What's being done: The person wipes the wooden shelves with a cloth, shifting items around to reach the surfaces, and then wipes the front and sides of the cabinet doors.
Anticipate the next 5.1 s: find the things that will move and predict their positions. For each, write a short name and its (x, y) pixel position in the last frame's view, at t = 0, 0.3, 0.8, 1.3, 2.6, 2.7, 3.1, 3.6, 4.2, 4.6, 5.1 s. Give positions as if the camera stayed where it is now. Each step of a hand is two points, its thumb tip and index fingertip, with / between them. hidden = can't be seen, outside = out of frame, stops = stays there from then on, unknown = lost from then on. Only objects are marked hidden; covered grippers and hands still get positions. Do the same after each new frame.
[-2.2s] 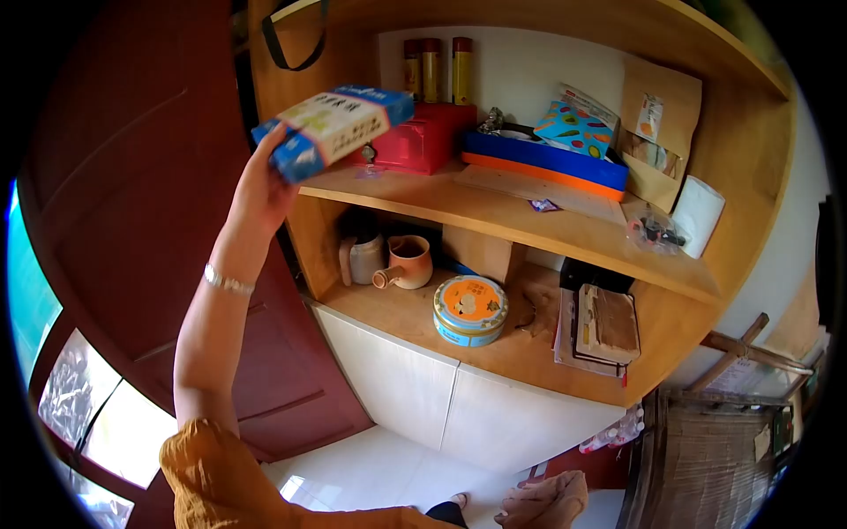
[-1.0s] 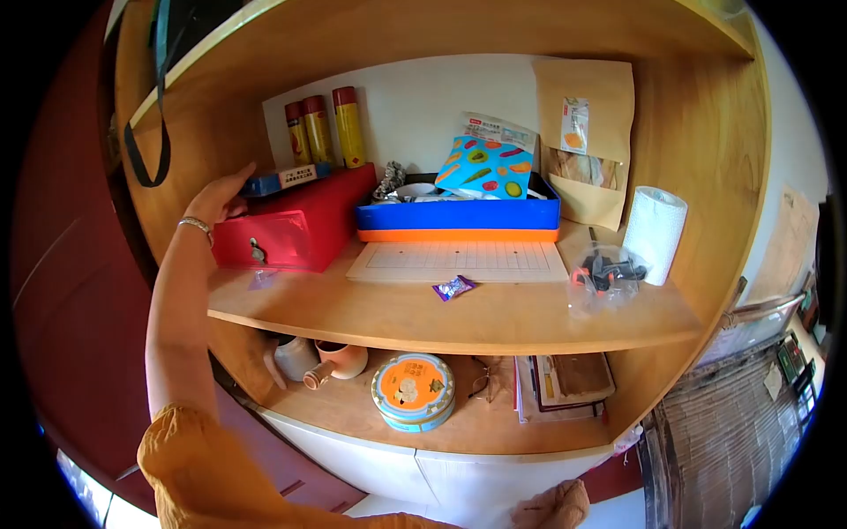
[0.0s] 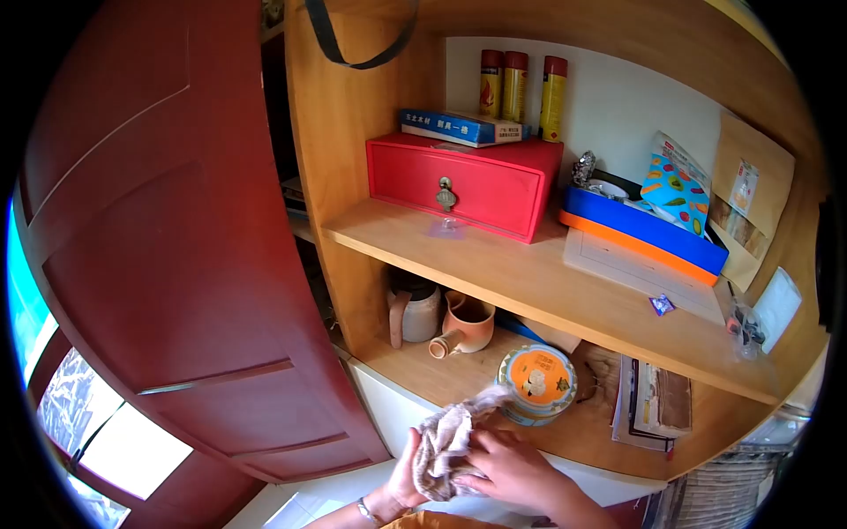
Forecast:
beige cleaning cloth: (450, 443) (379, 427) (339, 405) (308, 366) (541, 267) (553, 276) (412, 234) (452, 248) (578, 242) (572, 241) (557, 285)
small clear adhesive hook: (447, 227) (447, 227) (475, 184) (502, 141) (511, 152) stops
left hand: (409, 426)/(458, 424) (322, 401)/(387, 394) (282, 381)/(333, 371) (247, 369)/(301, 343) (590, 306)/(602, 258) (605, 305)/(621, 271) (431, 236)/(448, 198) (474, 269)/(493, 225) (622, 248)/(621, 229) (608, 253)/(609, 232) (564, 326)/(584, 291)
right hand: (461, 475)/(459, 448) (467, 356)/(464, 329) (453, 220)/(453, 218) (505, 133)/(499, 119) (673, 318)/(662, 300) (674, 317)/(662, 302) (672, 317)/(663, 301) (667, 319)/(662, 302) (670, 321)/(664, 308) (672, 320)/(665, 307) (677, 320)/(672, 319)

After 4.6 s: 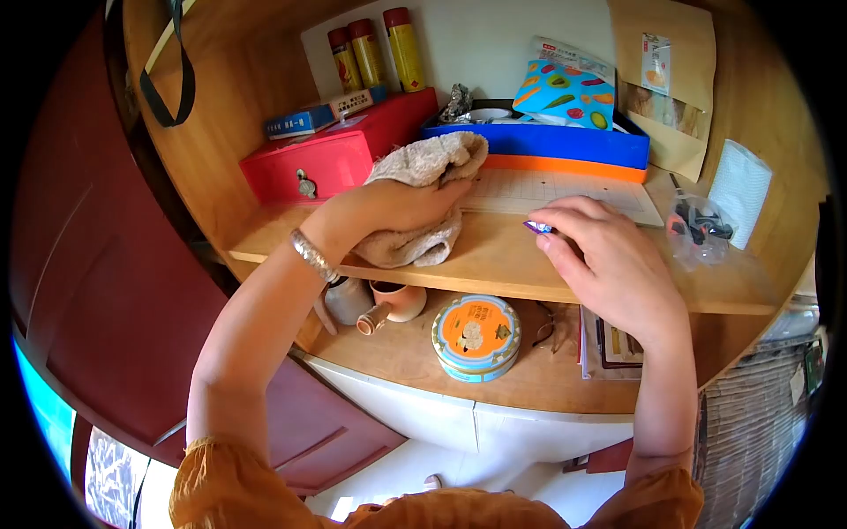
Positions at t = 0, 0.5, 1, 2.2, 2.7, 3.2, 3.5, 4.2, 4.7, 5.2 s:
beige cleaning cloth: (423, 185) (363, 243) (499, 233) (352, 252) stops
purple wrapped candy: (539, 227) (553, 233) (675, 207) (672, 146) (575, 200) (473, 255) stops
clear plastic bag of dark parts: (699, 225) (699, 225) (699, 225) (654, 170) (453, 148) (490, 173) stops
white paper towel roll: (738, 192) (738, 192) (738, 192) (738, 192) (738, 192) (738, 192) (724, 188) (624, 159) (630, 152) (630, 152)
left hand: (466, 184)/(472, 161) (388, 282)/(409, 238) (506, 306)/(523, 274) (374, 309)/(384, 277) (375, 310)/(383, 275) (378, 312)/(383, 271) (376, 310)/(382, 271) (380, 316)/(385, 276) (382, 306)/(383, 288) (384, 306)/(384, 281)
right hand: (551, 240)/(547, 225) (560, 238)/(562, 238) (673, 249)/(660, 232) (648, 141)/(643, 140) (458, 153)/(466, 148) (691, 145)/(709, 120) (724, 169)/(722, 138) (633, 118)/(625, 76) (713, 278)/(687, 257) (698, 317)/(698, 291)

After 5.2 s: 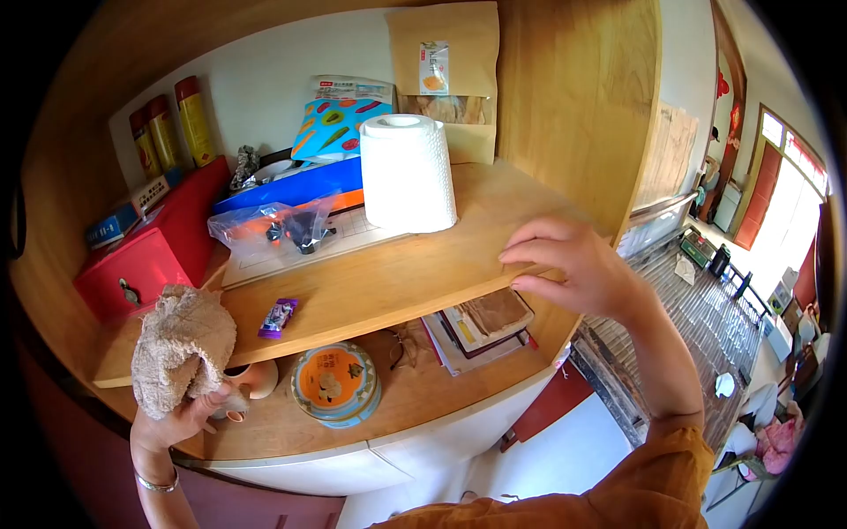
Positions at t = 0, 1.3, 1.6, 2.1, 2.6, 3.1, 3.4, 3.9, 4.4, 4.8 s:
purple wrapped candy: (278, 317) (278, 317) (278, 317) (278, 317) (278, 317) (252, 286) (237, 257) (230, 270) stops
thin metal needle: hidden (531, 234) (515, 233) hidden hidden hidden hidden hidden hidden (378, 157)
left hand: (226, 392)/(219, 368) (231, 387)/(211, 348) (236, 380)/(210, 347) (239, 384)/(203, 340) (241, 388)/(216, 345) (234, 380)/(214, 343) (232, 374)/(219, 346) (231, 382)/(227, 352) (243, 390)/(221, 355) (241, 385)/(227, 355)
right hand: (522, 284)/(511, 263) (541, 242)/(519, 207) (527, 226)/(500, 197) (374, 231)/(361, 230) (360, 221)/(354, 217) (266, 291)/(248, 281) (248, 260)/(238, 247) (361, 229)/(343, 228) (360, 244)/(344, 239) (386, 150)/(367, 133)

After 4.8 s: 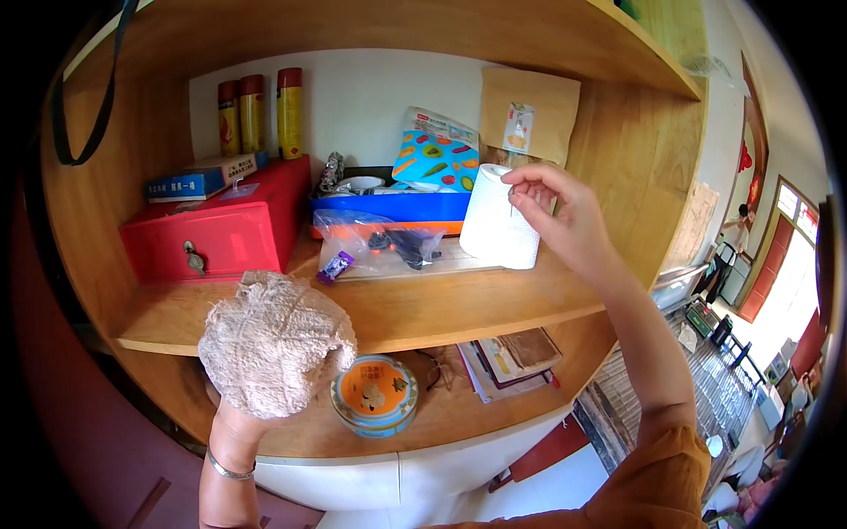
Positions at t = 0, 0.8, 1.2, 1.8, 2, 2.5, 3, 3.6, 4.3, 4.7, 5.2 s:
beige cleaning cloth: (275, 344) (277, 344) (276, 346) (275, 349) (276, 351) (273, 352) (272, 352) (270, 350) (279, 348) (403, 336) (606, 298)
thin metal needle: (511, 204) (510, 188) (508, 184) (505, 183) (506, 183) (502, 188) stops
left hand: (322, 378)/(316, 346) (317, 377)/(315, 340) (316, 379)/(307, 340) (308, 377)/(300, 342) (305, 380)/(296, 348) (301, 382)/(291, 352) (298, 381)/(287, 352) (297, 388)/(288, 363) (304, 377)/(303, 348) (429, 380)/(444, 345) (616, 325)/(624, 300)
right hand: (519, 199)/(508, 183) (517, 186)/(515, 175) (513, 180)/(510, 166) (509, 166)/(506, 163) (510, 164)/(507, 163) (508, 172)/(513, 175) (504, 179)/(509, 183) (530, 203)/(527, 185) (588, 220)/(582, 209) (629, 305)/(627, 295) (623, 321)/(627, 297)

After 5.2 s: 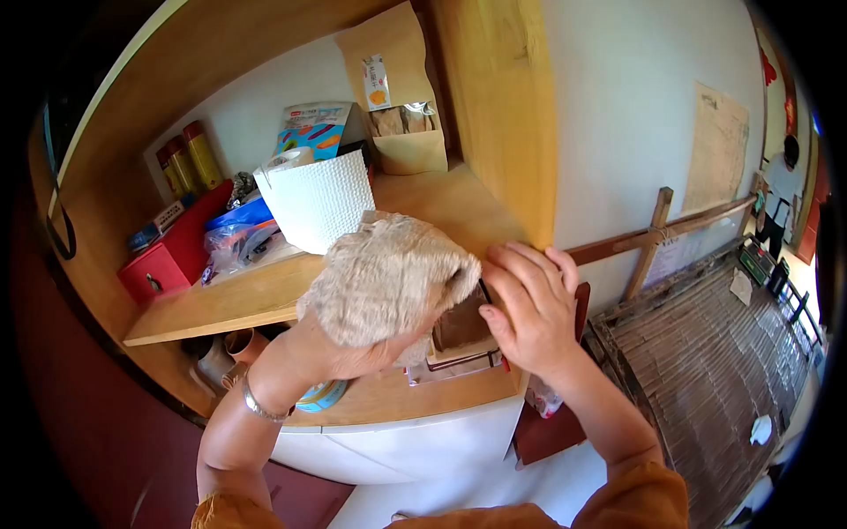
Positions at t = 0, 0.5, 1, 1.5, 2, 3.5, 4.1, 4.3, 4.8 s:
beige cleaning cloth: (390, 278) (415, 209) (418, 183) (445, 232) (456, 245) (456, 209) (457, 183) (452, 177) (446, 167)
left hand: (429, 316)/(446, 276) (450, 185)/(451, 172) (442, 168)/(441, 163) (497, 218)/(503, 191) (494, 224)/(499, 192) (488, 199)/(480, 203) (472, 176)/(466, 190) (464, 175)/(460, 196) (465, 172)/(460, 191)
right hand: (481, 305)/(487, 267) (483, 293)/(483, 269) (484, 290)/(480, 273) (489, 291)/(487, 278) (366, 86)/(386, 58) (420, 64)/(416, 84) (420, 75)/(421, 78) (424, 74)/(423, 80) (423, 81)/(428, 83)

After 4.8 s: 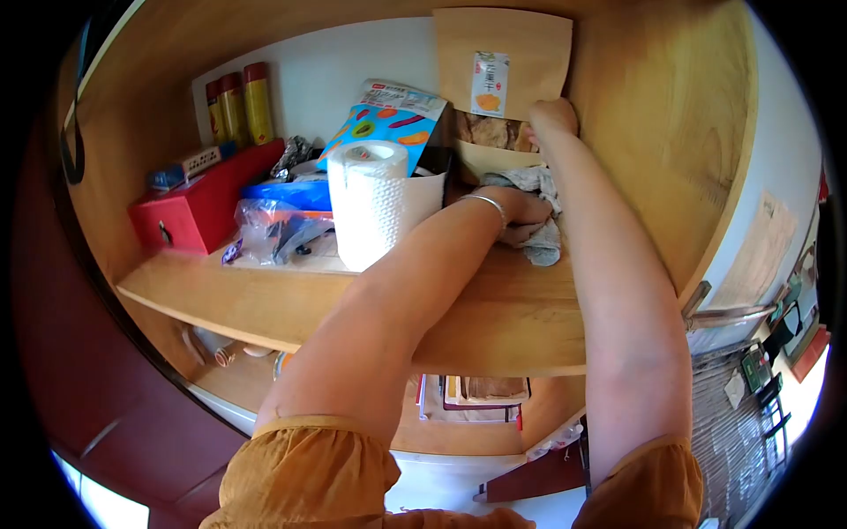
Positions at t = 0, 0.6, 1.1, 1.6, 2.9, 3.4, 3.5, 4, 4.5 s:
beige cleaning cloth: (532, 209) (545, 305) (518, 338) (453, 468) (497, 458) (433, 451) (400, 448) (278, 419) (266, 380)
brown paper snack pouch: (502, 93) (504, 101) (514, 111) (502, 243) (502, 243) (502, 243) (502, 243) hidden hidden
left hand: (551, 223)/(537, 239) (584, 294)/(557, 282) (557, 345)/(534, 332) (430, 507)/(451, 484) (509, 479)/(506, 446) (442, 471)/(432, 442) (411, 467)/(401, 441) (283, 433)/(280, 412) (271, 382)/(270, 366)
right hand: (532, 105)/(534, 108) (525, 102)/(533, 104) (540, 63)/(541, 66) (739, 213)/(739, 127) (534, 493)/(531, 482) (511, 488)/(506, 482) (498, 488)/(493, 481) (401, 457)/(395, 451) (397, 446)/(394, 440)

